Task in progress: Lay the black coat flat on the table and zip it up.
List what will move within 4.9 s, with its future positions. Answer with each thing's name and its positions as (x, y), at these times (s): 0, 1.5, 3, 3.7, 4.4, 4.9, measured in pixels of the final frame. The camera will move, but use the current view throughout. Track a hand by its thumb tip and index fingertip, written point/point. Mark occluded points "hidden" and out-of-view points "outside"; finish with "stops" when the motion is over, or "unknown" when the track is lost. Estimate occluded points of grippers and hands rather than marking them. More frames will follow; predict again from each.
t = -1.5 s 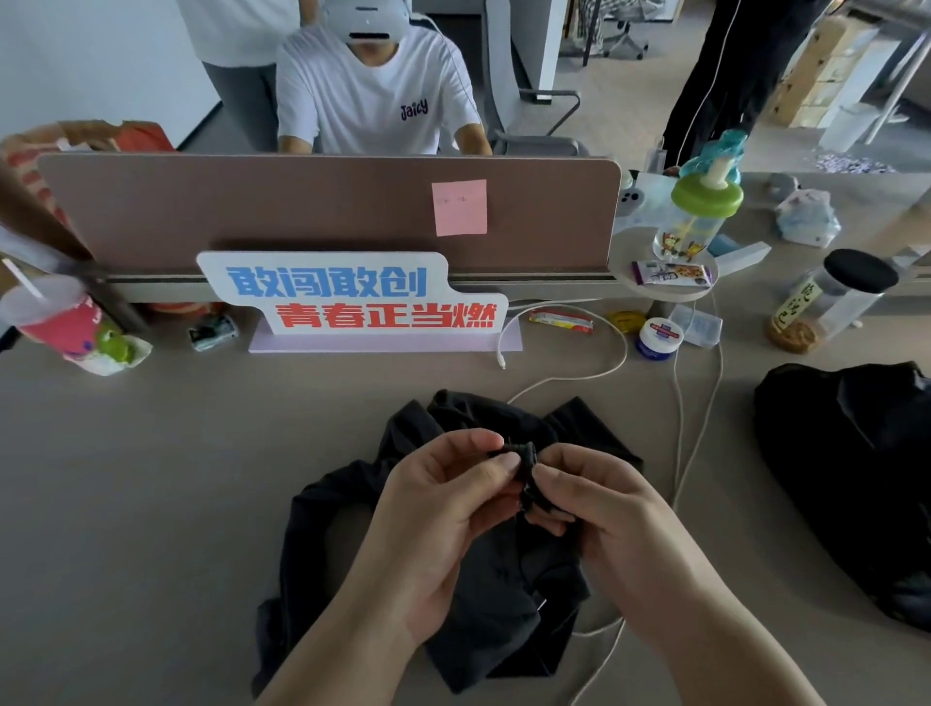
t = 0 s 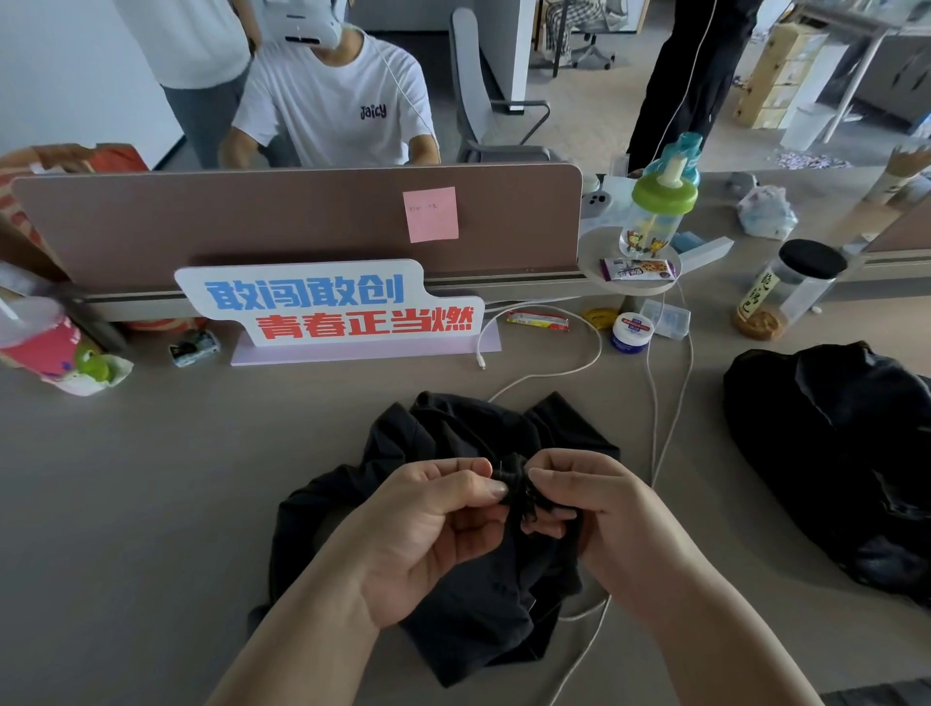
black zip-up coat: (458, 539) (458, 526) (452, 534) (459, 524) (460, 518) (469, 500)
left hand: (507, 489)/(500, 473) (508, 474)/(493, 465) (486, 416)/(512, 443) (487, 436)/(513, 457) (458, 461)/(466, 483) (485, 366)/(481, 370)
right hand: (523, 479)/(556, 508) (527, 463)/(537, 482) (496, 437)/(494, 435) (499, 435)/(492, 435) (544, 386)/(541, 407) (489, 326)/(487, 338)

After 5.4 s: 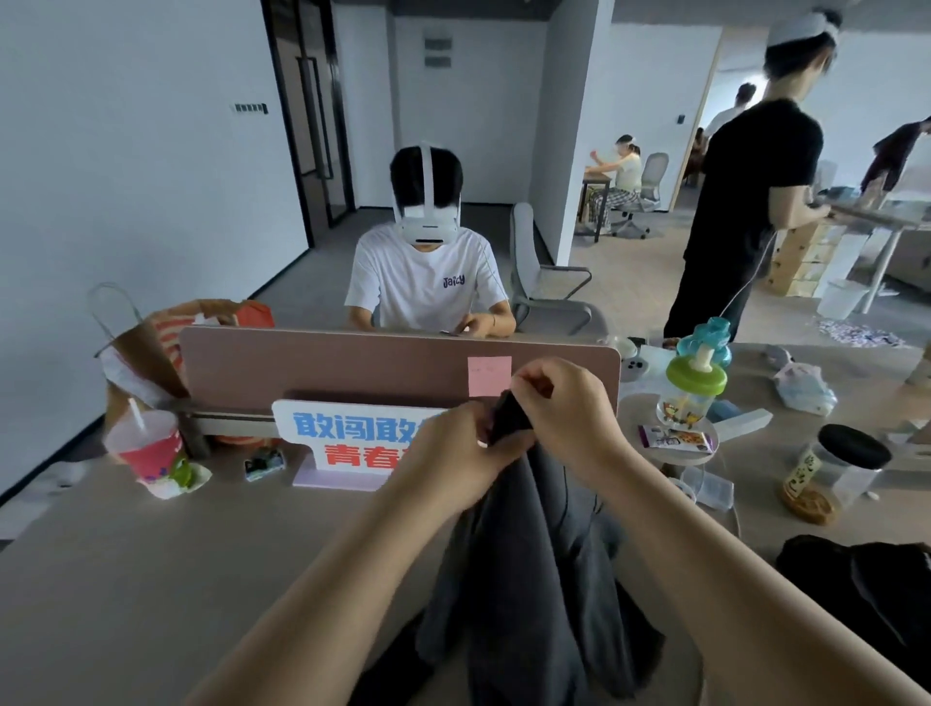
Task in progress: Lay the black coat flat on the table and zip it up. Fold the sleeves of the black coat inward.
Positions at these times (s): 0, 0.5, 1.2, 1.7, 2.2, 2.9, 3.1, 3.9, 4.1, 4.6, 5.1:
black zip-up coat: (524, 582) (507, 507) (517, 454) (477, 369) (531, 212) (505, 350) (495, 374) (466, 497) (449, 579) (439, 652) (421, 679)
left hand: (528, 430)/(508, 428) (506, 457)/(476, 486) (501, 343)/(500, 345) (467, 88)/(507, 90) (351, 205)/(377, 157) (249, 145)/(273, 171) (262, 163)/(252, 184) (246, 344)/(240, 330) (333, 432)/(318, 400) (356, 685)/(337, 644) (225, 677)/(208, 670)
right hand: (520, 374)/(515, 382) (553, 282)/(543, 292) (497, 197)/(499, 205) (508, 399)/(498, 398) outside (842, 66)/(820, 79) (765, 119)/(780, 142) (685, 355)/(671, 339) (579, 413)/(600, 396) outside outside

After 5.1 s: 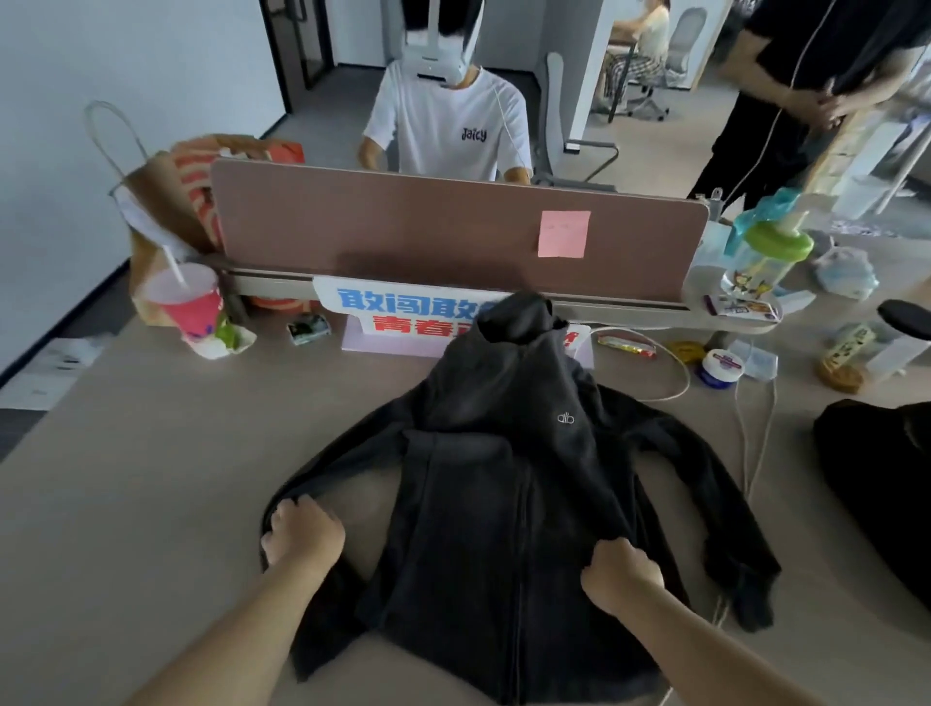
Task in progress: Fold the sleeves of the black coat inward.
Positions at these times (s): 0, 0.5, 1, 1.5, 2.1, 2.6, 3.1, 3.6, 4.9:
black zip-up coat: (509, 509) (496, 490) (491, 449) (504, 425) (517, 449) (520, 476) (521, 475) (509, 458) (537, 476)
left hand: (324, 507)/(303, 503) (287, 441)/(305, 443) (353, 385)/(348, 373) (473, 321)/(472, 279) (454, 388)/(455, 356) (415, 423)/(400, 399) (295, 473)/(292, 495) (300, 419)/(307, 422) (558, 446)/(571, 428)
right hand: (590, 564)/(596, 556) (478, 414)/(486, 382) (491, 344)/(506, 316) (503, 372)/(508, 354) (575, 397)/(584, 368) (623, 446)/(657, 431) (437, 491)/(442, 454) (400, 478)/(395, 442) (570, 352)/(548, 369)

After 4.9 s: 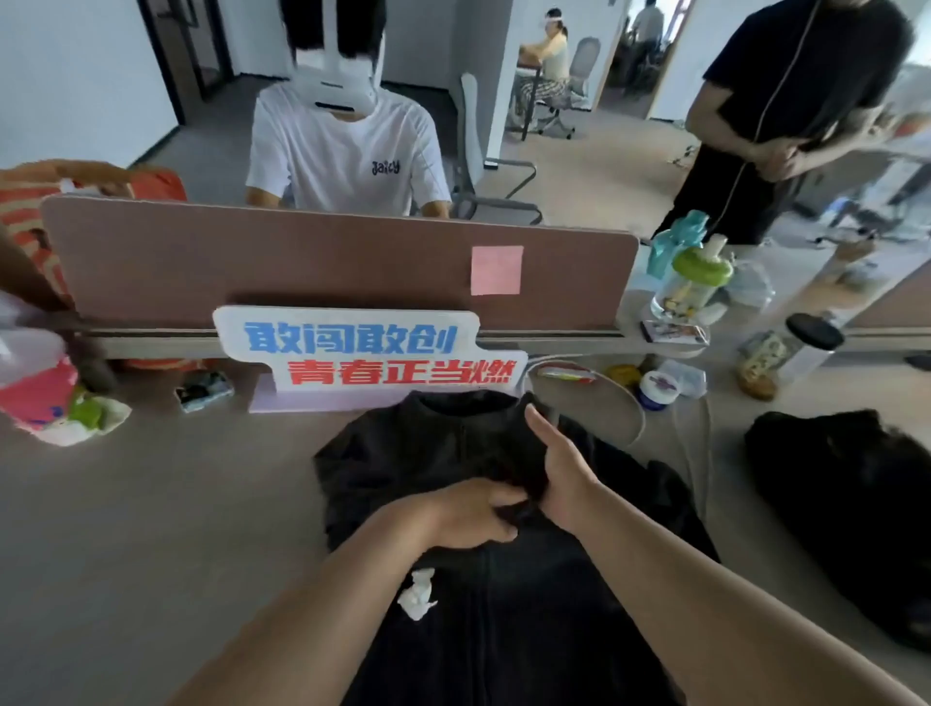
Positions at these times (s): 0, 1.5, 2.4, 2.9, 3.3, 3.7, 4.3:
black zip-up coat: (495, 560) (493, 543) (485, 528) (487, 520) (511, 532) (505, 517) (540, 507)
left hand: (514, 522)/(526, 493) (410, 507)/(386, 501) (368, 458)/(336, 489) (369, 447)/(348, 433) (485, 469)/(486, 455) (652, 557)/(658, 552) (684, 515)/(681, 510)
right hand: (518, 410)/(494, 427) (537, 492)/(539, 497) (573, 480)/(578, 497) (581, 449)/(577, 451) (706, 570)/(714, 564) (783, 653)/(790, 655) (895, 552)/(910, 551)

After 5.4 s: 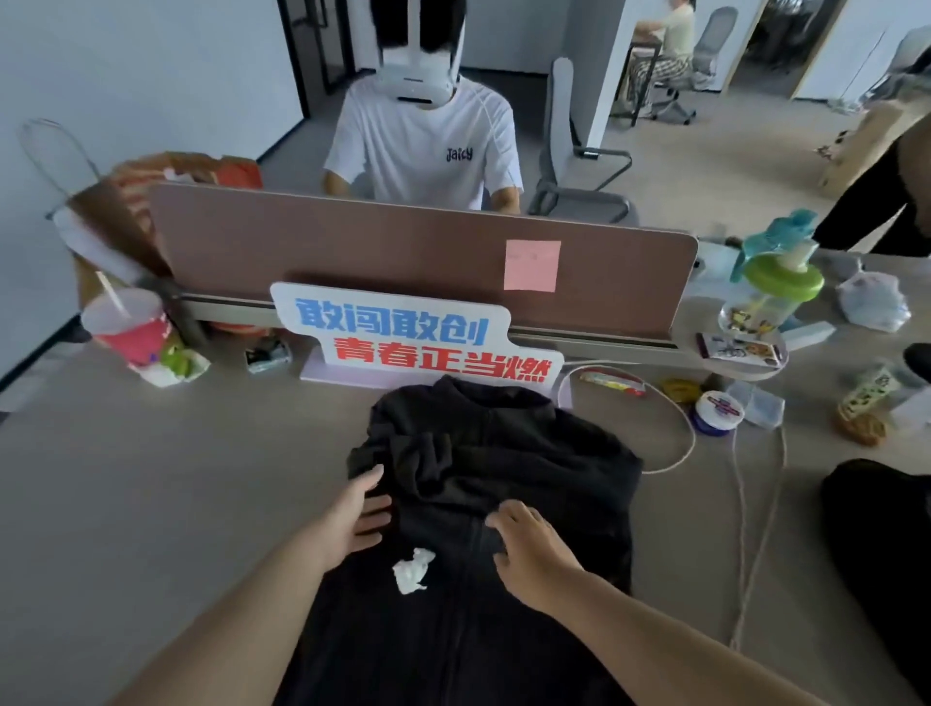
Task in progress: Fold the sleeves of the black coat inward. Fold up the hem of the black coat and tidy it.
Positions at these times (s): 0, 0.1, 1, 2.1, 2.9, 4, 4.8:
black zip-up coat: (480, 546) (476, 543) (473, 537) (471, 623) (486, 534) (485, 489) (488, 504)
left hand: (385, 467)/(386, 485) (401, 466)/(398, 475) (355, 512)/(341, 528) (323, 678)/(308, 678) (310, 486)/(328, 484) (333, 456)/(326, 467) (338, 538)/(338, 549)
right hand: (496, 542)/(483, 505) (522, 540)/(515, 510) (581, 558)/(581, 540) outside (668, 521)/(653, 508) (633, 542)/(636, 554) (646, 555)/(639, 551)

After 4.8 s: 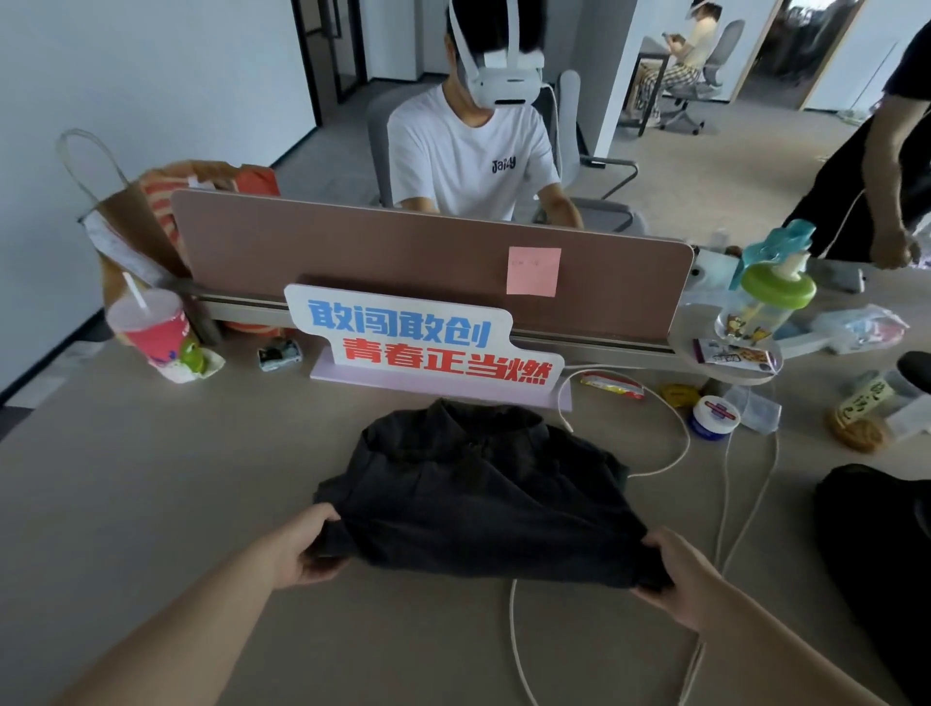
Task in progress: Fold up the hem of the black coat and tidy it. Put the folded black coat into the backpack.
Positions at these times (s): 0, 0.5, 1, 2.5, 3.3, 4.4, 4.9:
black zip-up coat: (487, 498) (488, 451) (486, 452) (427, 447) (721, 627) outside outside
left hand: (344, 527)/(344, 537) (374, 403)/(379, 404) (486, 471)/(475, 444) (418, 416)/(410, 446) (715, 577)/(710, 612) outside outside
right hand: (638, 550)/(632, 546) (615, 450)/(599, 460) (578, 482)/(585, 495) (448, 438)/(447, 453) (795, 667)/(741, 659) outside outside

